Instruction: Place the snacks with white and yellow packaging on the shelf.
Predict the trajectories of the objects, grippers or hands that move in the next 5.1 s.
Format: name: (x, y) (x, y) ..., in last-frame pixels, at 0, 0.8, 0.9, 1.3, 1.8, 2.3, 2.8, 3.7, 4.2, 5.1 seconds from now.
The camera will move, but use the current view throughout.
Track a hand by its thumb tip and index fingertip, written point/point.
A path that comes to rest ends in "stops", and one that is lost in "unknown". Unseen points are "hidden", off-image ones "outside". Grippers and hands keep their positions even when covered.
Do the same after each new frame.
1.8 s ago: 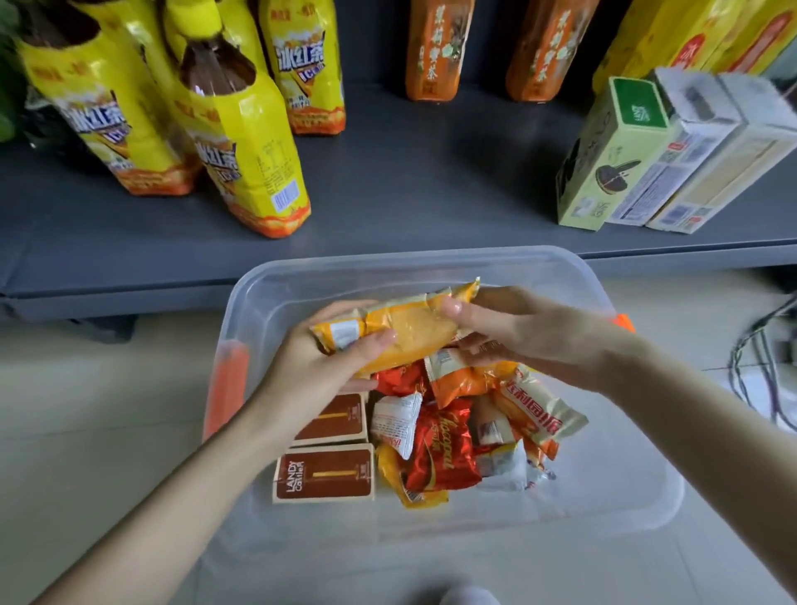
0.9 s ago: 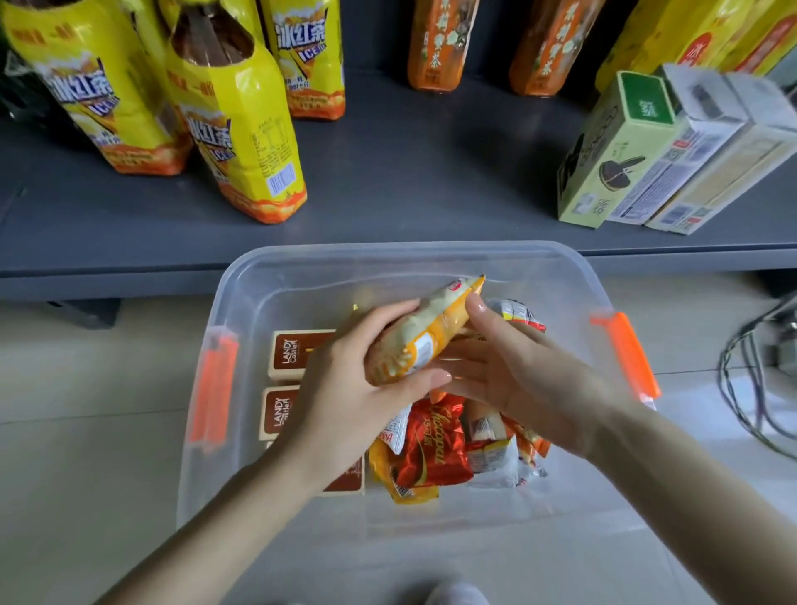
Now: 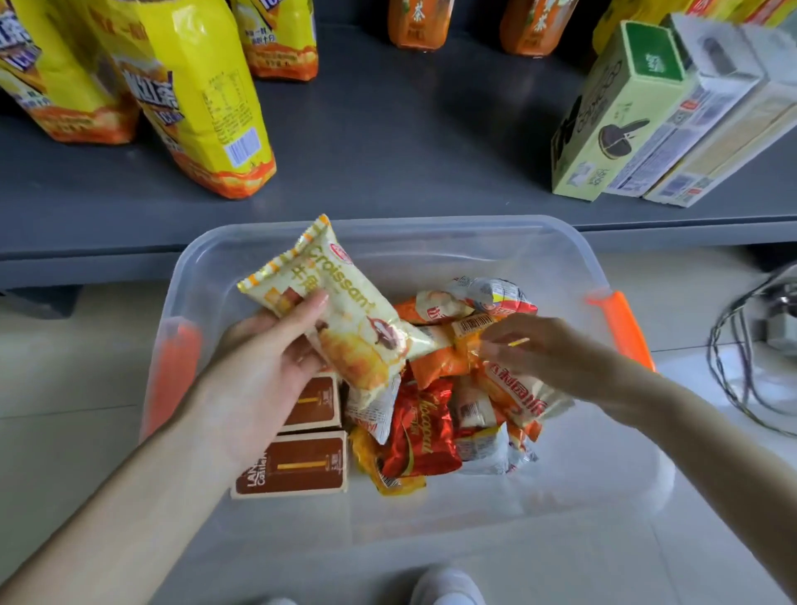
pale yellow croissant packet: (336, 309) (315, 297) (294, 284) hidden hidden hidden hidden hidden hidden hidden
red-topped white pie packet: (492, 297) (490, 278) (504, 244) hidden hidden hidden hidden hidden hidden hidden
left hand: (324, 295)/(344, 283) (294, 271)/(325, 278) (273, 250)/(310, 265) unknown
right hand: (478, 347)/(475, 346) (494, 274)/(501, 253) (506, 250)/(510, 243) unknown

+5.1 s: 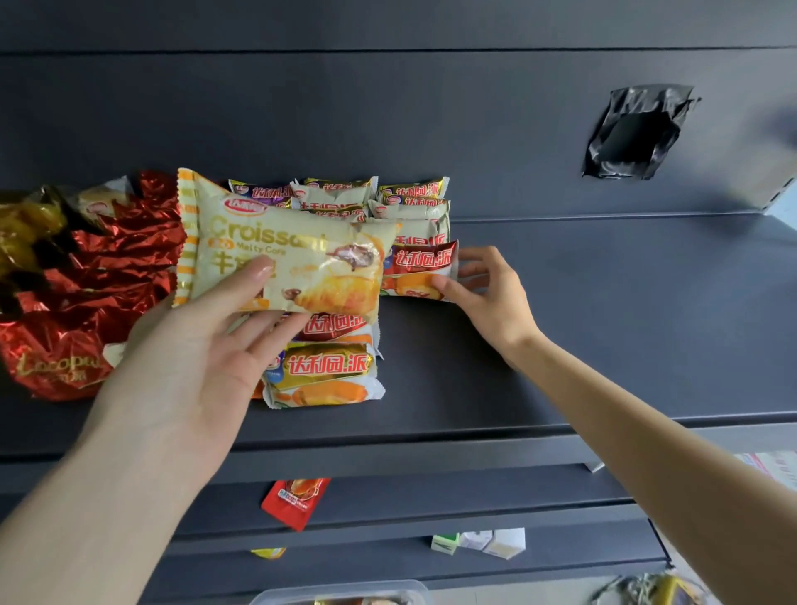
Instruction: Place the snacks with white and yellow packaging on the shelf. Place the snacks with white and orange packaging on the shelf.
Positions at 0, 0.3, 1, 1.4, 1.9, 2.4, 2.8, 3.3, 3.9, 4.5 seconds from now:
pale yellow croissant packet: (284, 256) (367, 251) (551, 209) (498, 202) stops
left hand: (263, 264)/(256, 238) (338, 246)/(326, 231) (479, 263)/(454, 175) (447, 277)/(438, 193) (453, 267)/(432, 185) (506, 300)/(460, 207) (492, 459)/(443, 320) outside outside outside
right hand: (434, 274)/(455, 254) (502, 231)/(486, 242) (559, 208)/(565, 204) (508, 200)/(538, 179) (507, 190)/(541, 181) (514, 247)/(537, 231) (493, 405)/(518, 315) outside outside outside

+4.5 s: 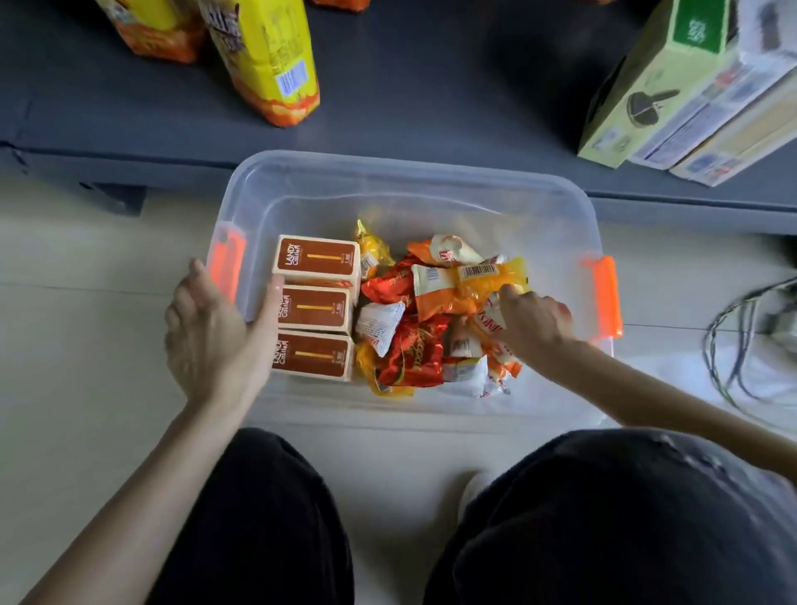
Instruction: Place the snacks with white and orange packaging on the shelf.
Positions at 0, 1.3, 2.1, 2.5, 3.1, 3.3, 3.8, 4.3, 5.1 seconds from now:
white and orange pie packet: (496, 324) (202, 342) hidden hidden hidden hidden hidden hidden hidden
left hand: (270, 277)/(187, 256) (206, 341)/(203, 320) unknown
right hand: (488, 319)/(509, 299) (389, 313)/(398, 313) unknown

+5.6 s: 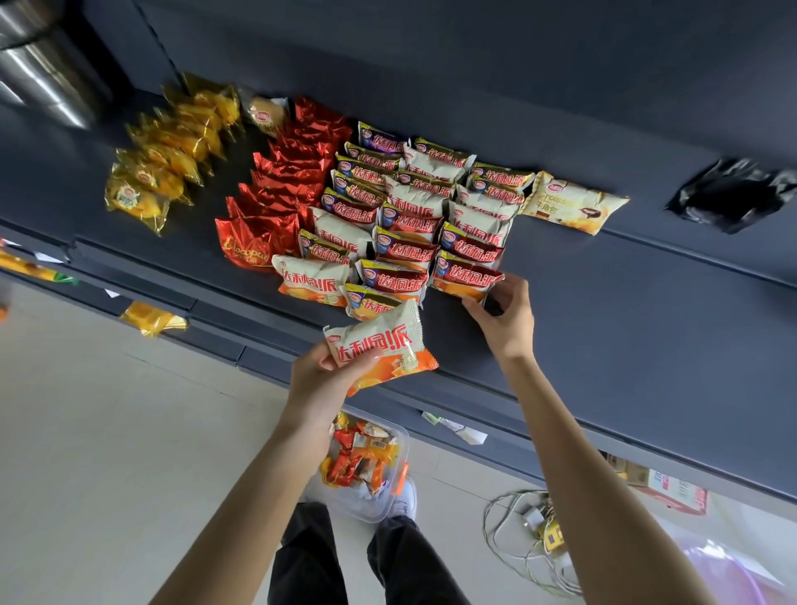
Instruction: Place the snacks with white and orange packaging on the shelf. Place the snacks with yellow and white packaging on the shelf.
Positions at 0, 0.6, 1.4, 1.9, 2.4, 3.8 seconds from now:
white and orange pie packet: (380, 347) (452, 348) (466, 306) (463, 301) (462, 303) hidden
left hand: (377, 342)/(363, 333) (443, 352)/(436, 334) (374, 336)/(365, 332) (381, 325)/(369, 315) (370, 335)/(360, 328) (259, 504)/(251, 463)
right hand: (466, 300)/(494, 282) (452, 368)/(457, 350) (466, 322)/(489, 313) (459, 316)/(484, 305) (463, 330)/(493, 313) (322, 520)/(351, 490)

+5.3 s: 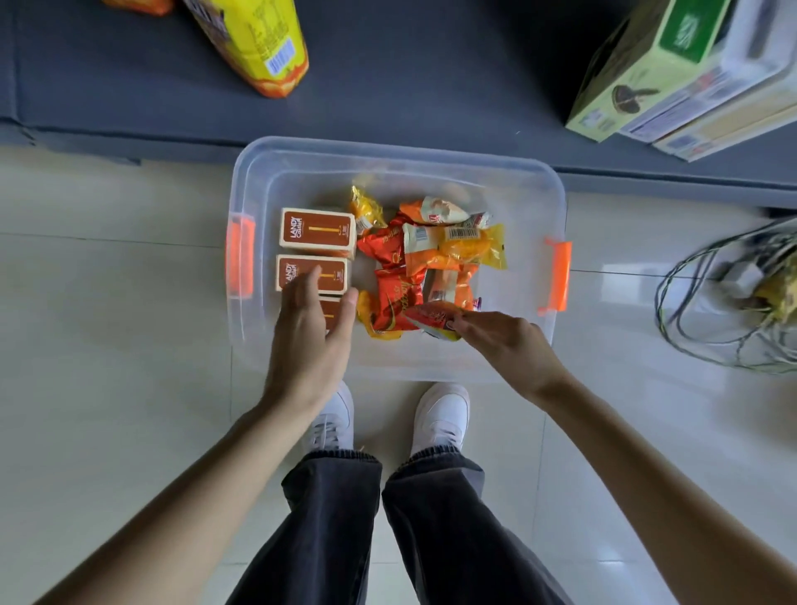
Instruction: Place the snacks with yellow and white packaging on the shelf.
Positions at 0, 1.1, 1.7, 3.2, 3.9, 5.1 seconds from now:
red-topped white pie packet: (436, 318) (419, 300) (396, 299) (14, 358) hidden hidden
yellow translucent cake packet: (473, 244) (473, 244) (473, 244) (395, 323) hidden hidden
left hand: (348, 286)/(315, 255) (352, 284)/(348, 265) (360, 277)/(363, 277) outside/(133, 273) unknown
right hand: (458, 319)/(447, 318) (408, 295)/(434, 303) (379, 304)/(401, 291) (301, 364)/(331, 278) unknown

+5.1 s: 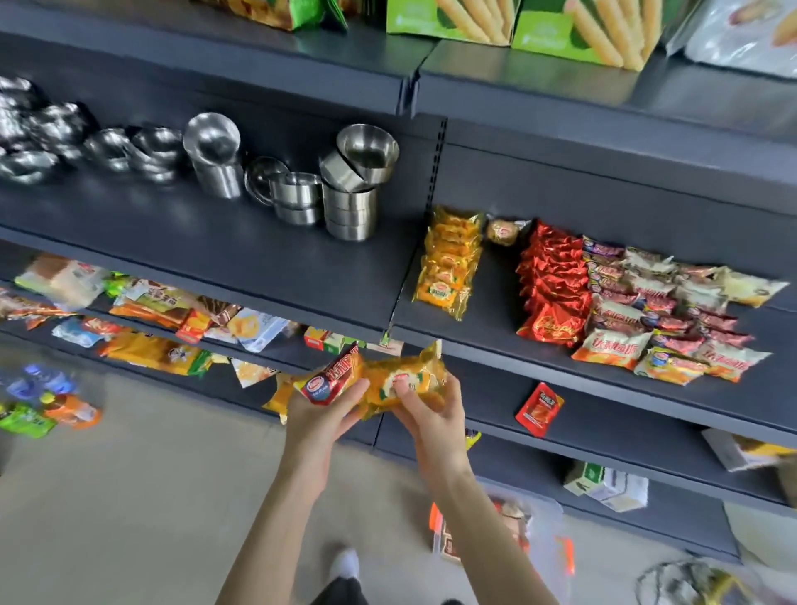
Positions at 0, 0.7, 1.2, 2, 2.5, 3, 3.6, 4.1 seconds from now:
red-topped white pie packet: (331, 378) (382, 291) (390, 279) (407, 269) (390, 282) (380, 298) (473, 342) (675, 403)
yellow translucent cake packet: (402, 379) (444, 310) (434, 303) stops
left hand: (369, 385)/(350, 369) (396, 299)/(389, 295) (398, 269)/(391, 278) (410, 263)/(411, 271) (393, 272)/(395, 282) (386, 291)/(386, 294) (483, 345)/(480, 343) (684, 406)/(669, 399)
right hand: (393, 385)/(415, 367) (444, 314)/(455, 321) (430, 311)/(466, 299) (438, 303)/(465, 285) (437, 311)/(466, 304) (447, 323)/(474, 311) (497, 344)/(489, 348) (687, 416)/(724, 431)

